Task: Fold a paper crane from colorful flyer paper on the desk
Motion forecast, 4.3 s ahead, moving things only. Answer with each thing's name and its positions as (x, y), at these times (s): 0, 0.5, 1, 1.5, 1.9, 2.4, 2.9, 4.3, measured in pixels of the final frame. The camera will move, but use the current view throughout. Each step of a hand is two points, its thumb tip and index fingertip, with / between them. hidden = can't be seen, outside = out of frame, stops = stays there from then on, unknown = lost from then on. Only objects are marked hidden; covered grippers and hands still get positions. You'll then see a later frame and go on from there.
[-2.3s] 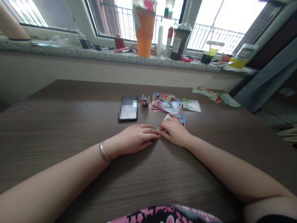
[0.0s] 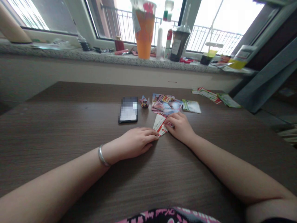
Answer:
left hand: (151, 144)/(160, 140) (151, 144)/(156, 144) (151, 144)/(156, 143) (150, 144)/(154, 144) (150, 145)/(154, 146) (150, 145)/(153, 146) (150, 146)/(152, 147) (158, 149)/(163, 134)
right hand: (165, 124)/(165, 125) (161, 136)/(160, 138) (160, 140)/(155, 141) (165, 135)/(161, 137) (169, 131)/(165, 134) (175, 127)/(170, 132) (177, 126)/(175, 131) (169, 133)/(165, 127)

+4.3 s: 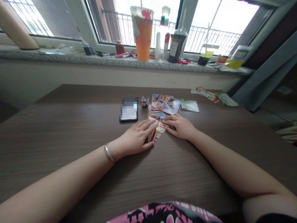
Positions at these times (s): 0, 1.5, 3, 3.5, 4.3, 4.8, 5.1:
colorful square flyer paper: (158, 126) (162, 140) (165, 145) (164, 150) (161, 148) (160, 138) (161, 137)
left hand: (155, 141)/(159, 129) (162, 159)/(157, 143) (158, 155)/(159, 132) (154, 152)/(151, 150) (141, 155)/(139, 155) (143, 149)/(135, 151) (148, 141)/(137, 145)
right hand: (165, 128)/(162, 123) (166, 142)/(167, 126) (176, 144)/(179, 141) (182, 155)/(175, 149) (181, 153)/(175, 154) (181, 146)/(181, 147) (176, 138)/(178, 141)

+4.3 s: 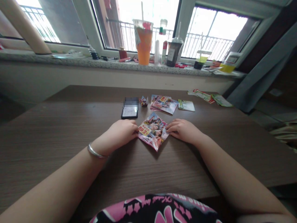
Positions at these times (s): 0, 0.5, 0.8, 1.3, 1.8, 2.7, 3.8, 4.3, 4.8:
colorful square flyer paper: (154, 130) (154, 124) (154, 123) (154, 124) (155, 122) (155, 126) (153, 126) stops
left hand: (138, 134)/(137, 135) (140, 130)/(134, 133) (144, 125)/(136, 129) (141, 125)/(137, 126) (144, 124)/(142, 125) (151, 137)/(156, 133) (156, 144)/(163, 137) (155, 144)/(163, 140) (154, 146)/(163, 141)
right hand: (169, 133)/(165, 135) (170, 129)/(170, 131) (166, 124)/(168, 127) (165, 125)/(166, 123) (170, 124)/(166, 121) (167, 128)/(164, 129) (164, 126)/(160, 122) stops

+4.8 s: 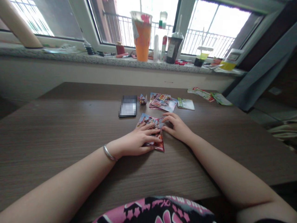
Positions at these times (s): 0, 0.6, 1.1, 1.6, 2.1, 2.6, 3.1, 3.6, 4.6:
left hand: (154, 148)/(163, 142) (154, 148)/(163, 142) (157, 145)/(162, 137) (156, 142)/(157, 130) (155, 141)/(155, 129) (155, 140)/(154, 127) (154, 144)/(155, 117) (156, 146)/(157, 116) (153, 128)/(152, 126)
right hand: (163, 127)/(162, 123) (164, 124)/(164, 123) (165, 124)/(166, 125) (165, 125)/(166, 126) (164, 126)/(165, 126) (164, 127)/(164, 126) (165, 128)/(163, 124) (163, 131)/(159, 129) (163, 130)/(161, 128)

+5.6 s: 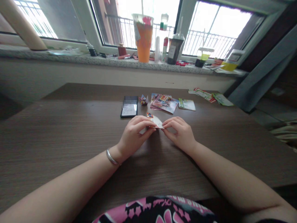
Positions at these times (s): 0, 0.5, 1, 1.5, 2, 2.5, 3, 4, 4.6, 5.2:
left hand: (155, 128)/(156, 127) (154, 129)/(156, 128) (153, 129)/(156, 128) (154, 130)/(154, 132) (155, 133)/(154, 134) (155, 133)/(155, 135) (155, 134)/(153, 137) (153, 132)/(152, 133) (148, 124)/(148, 123) (145, 124)/(147, 119)
right hand: (164, 129)/(164, 130) (164, 129)/(164, 130) (164, 129)/(164, 131) (164, 131)/(162, 132) (162, 133)/(161, 134) (162, 133)/(160, 135) (162, 133)/(161, 134) (165, 130)/(165, 131) (166, 130)/(165, 131) (164, 127)/(161, 125)

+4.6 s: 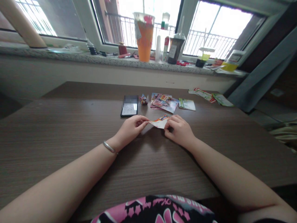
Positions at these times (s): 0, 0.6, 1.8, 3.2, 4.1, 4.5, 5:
colorful square flyer paper: (160, 123) (154, 123) (154, 124) (153, 126) stops
left hand: (149, 122)/(149, 122) (146, 123)/(148, 118) (148, 124)/(147, 112) (152, 142)/(162, 139) (154, 146)/(164, 140) stops
right hand: (167, 129)/(166, 130) (165, 126)/(162, 124) (162, 135)/(162, 137) (166, 133)/(162, 132) (165, 126)/(164, 126) (166, 124)/(165, 121) (168, 122)/(167, 123)

